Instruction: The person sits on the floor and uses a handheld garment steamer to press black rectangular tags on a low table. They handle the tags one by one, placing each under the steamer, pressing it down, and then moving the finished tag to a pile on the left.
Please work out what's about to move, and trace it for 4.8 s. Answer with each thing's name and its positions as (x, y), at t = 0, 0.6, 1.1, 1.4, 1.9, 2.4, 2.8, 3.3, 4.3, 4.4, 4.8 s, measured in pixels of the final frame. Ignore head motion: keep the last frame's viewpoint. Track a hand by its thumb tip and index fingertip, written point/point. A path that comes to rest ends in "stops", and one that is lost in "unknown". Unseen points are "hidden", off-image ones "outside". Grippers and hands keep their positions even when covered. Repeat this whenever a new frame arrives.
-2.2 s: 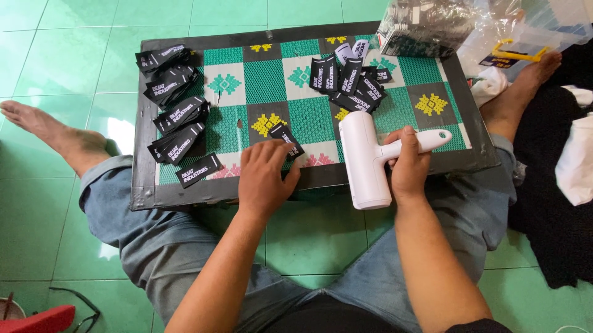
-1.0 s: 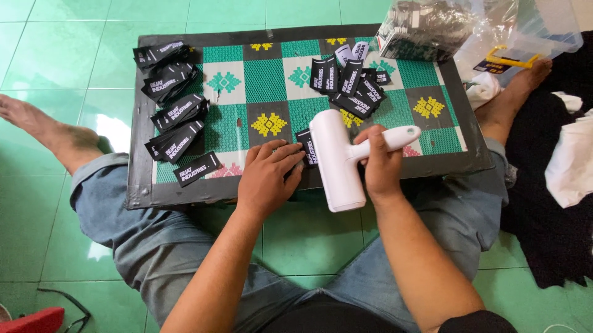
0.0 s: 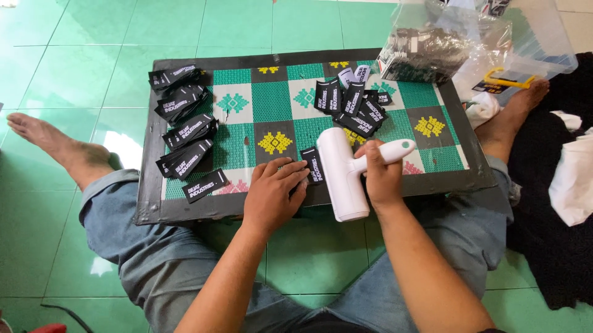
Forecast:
white handheld roller-style steamer: (350, 171) (339, 172) (350, 168) (340, 175) (342, 175) (338, 175) (345, 173) (341, 174) (337, 169) stops
black rectangular tag with white back: (314, 166) (309, 164) (315, 167) (309, 166) (311, 166) (312, 166) (312, 166) (308, 163) (306, 161) stops
right hand: (372, 142)/(359, 156) (358, 144)/(346, 158) (378, 143)/(362, 156) (360, 148)/(347, 161) (364, 148)/(352, 162) (362, 148)/(347, 162) (373, 147)/(356, 160) (365, 148)/(350, 161) (365, 144)/(349, 156) (358, 144)/(344, 158) (358, 146)/(344, 160)

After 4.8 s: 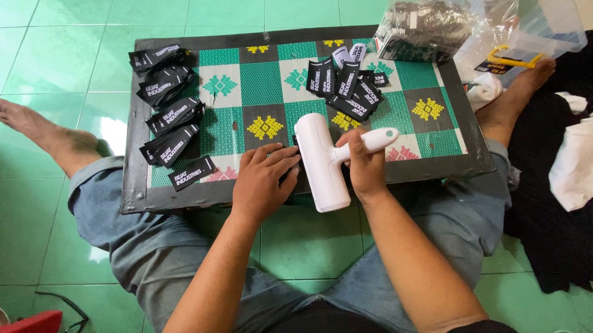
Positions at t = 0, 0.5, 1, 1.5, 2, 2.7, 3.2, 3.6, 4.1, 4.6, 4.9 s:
white handheld roller-style steamer: (331, 159) (330, 159) (339, 156) (331, 159) (344, 153) (344, 153) (332, 158) (334, 158) (339, 152) (333, 160) (347, 158)
black rectangular tag with white back: (296, 146) (298, 147) (305, 152) (298, 149) (302, 157) (302, 150) (298, 152) (298, 155) (302, 153) (299, 155) (309, 154)
right hand: (354, 131)/(340, 145) (352, 133)/(338, 145) (376, 129)/(352, 142) (352, 129)/(339, 145) (383, 127)/(360, 140) (385, 127)/(360, 140) (358, 130)/(343, 144) (358, 129)/(345, 145) (378, 126)/(355, 141) (354, 130)/(343, 146) (369, 129)/(356, 144)

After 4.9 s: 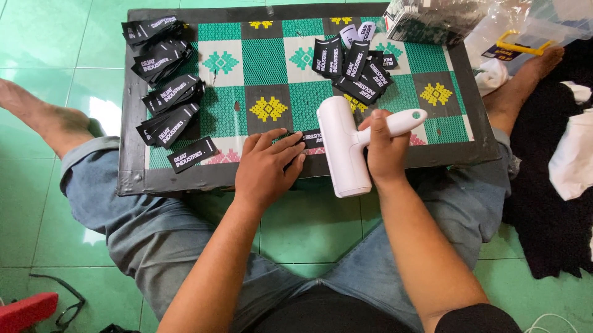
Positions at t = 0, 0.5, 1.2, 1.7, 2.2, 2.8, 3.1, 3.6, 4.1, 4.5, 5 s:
white handheld roller-style steamer: (352, 143) (333, 148) (344, 145) (353, 146) (336, 151) (346, 149) (340, 153) (340, 152) (353, 152) (336, 156) (351, 152)
right hand: (376, 113)/(362, 129) (357, 119)/(344, 135) (370, 117)/(356, 132) (377, 116)/(364, 131) (360, 122)/(348, 137) (375, 122)/(359, 136) (362, 125)/(349, 139) (367, 124)/(353, 138) (376, 124)/(362, 137) (358, 128)/(346, 143) (378, 124)/(363, 138)

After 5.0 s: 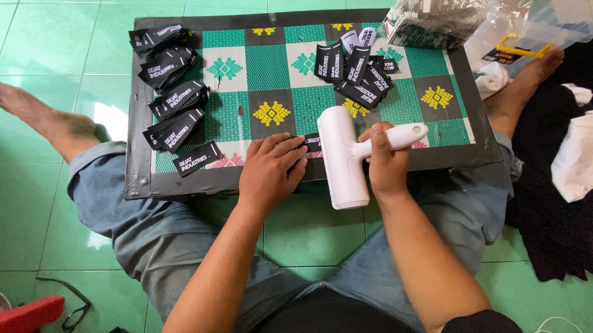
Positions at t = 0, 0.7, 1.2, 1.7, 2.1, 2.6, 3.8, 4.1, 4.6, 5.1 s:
white handheld roller-style steamer: (351, 154) (358, 150) (357, 151) (357, 151) (356, 150) (331, 146) (345, 145) (335, 149) stops
left hand: (305, 160)/(306, 150) (304, 161)/(306, 151) (306, 163)/(305, 150) (291, 144)/(292, 113) (301, 156)/(300, 114) (302, 155)/(285, 107) (301, 156)/(290, 109) stops
right hand: (378, 126)/(363, 140) (389, 122)/(372, 136) (391, 123)/(372, 137) (390, 126)/(371, 138) (391, 124)/(371, 136) (354, 120)/(341, 133) (375, 117)/(359, 133) (356, 121)/(345, 136) (358, 119)/(346, 135) (365, 119)/(349, 136)

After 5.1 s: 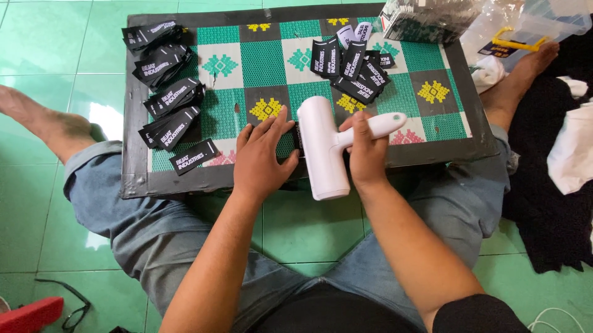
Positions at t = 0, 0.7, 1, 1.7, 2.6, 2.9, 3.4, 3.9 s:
white handheld roller-style steamer: (332, 144) (326, 150) (337, 147) (331, 146) (349, 133) stops
black rectangular tag with white back: (298, 140) (301, 139) (302, 139) (299, 139) (303, 148) (301, 167) (282, 139) (303, 141)
left hand: (295, 153)/(286, 108) (295, 153)/(286, 110) (297, 154)/(287, 110) (297, 153)/(288, 112) (314, 186)/(304, 155) (300, 178)/(305, 171) (276, 149)/(274, 140) (299, 152)/(292, 142)
right hand: (359, 115)/(344, 132) (349, 121)/(336, 137) (359, 120)/(347, 135) (352, 120)/(342, 135) (390, 104)/(362, 118) stops

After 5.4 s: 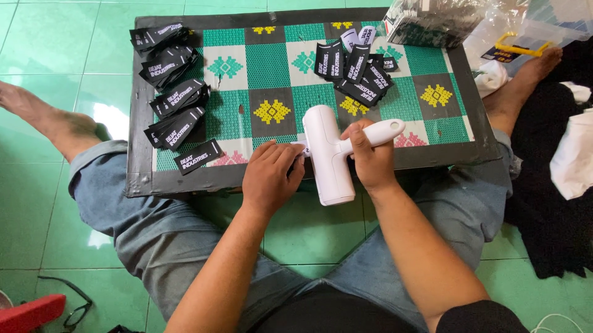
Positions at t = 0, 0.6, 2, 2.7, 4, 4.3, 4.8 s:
white handheld roller-style steamer: (336, 152) (353, 148) (336, 156) (354, 152) (328, 159) (345, 158) (332, 159)
left hand: (303, 160)/(302, 150) (295, 155)/(296, 138) stops
right hand: (353, 124)/(344, 139) (382, 121)/(365, 136) (366, 129)/(348, 144) (391, 125)/(369, 139) (351, 134)/(338, 149) (368, 134)/(356, 146) (359, 135)/(343, 148)

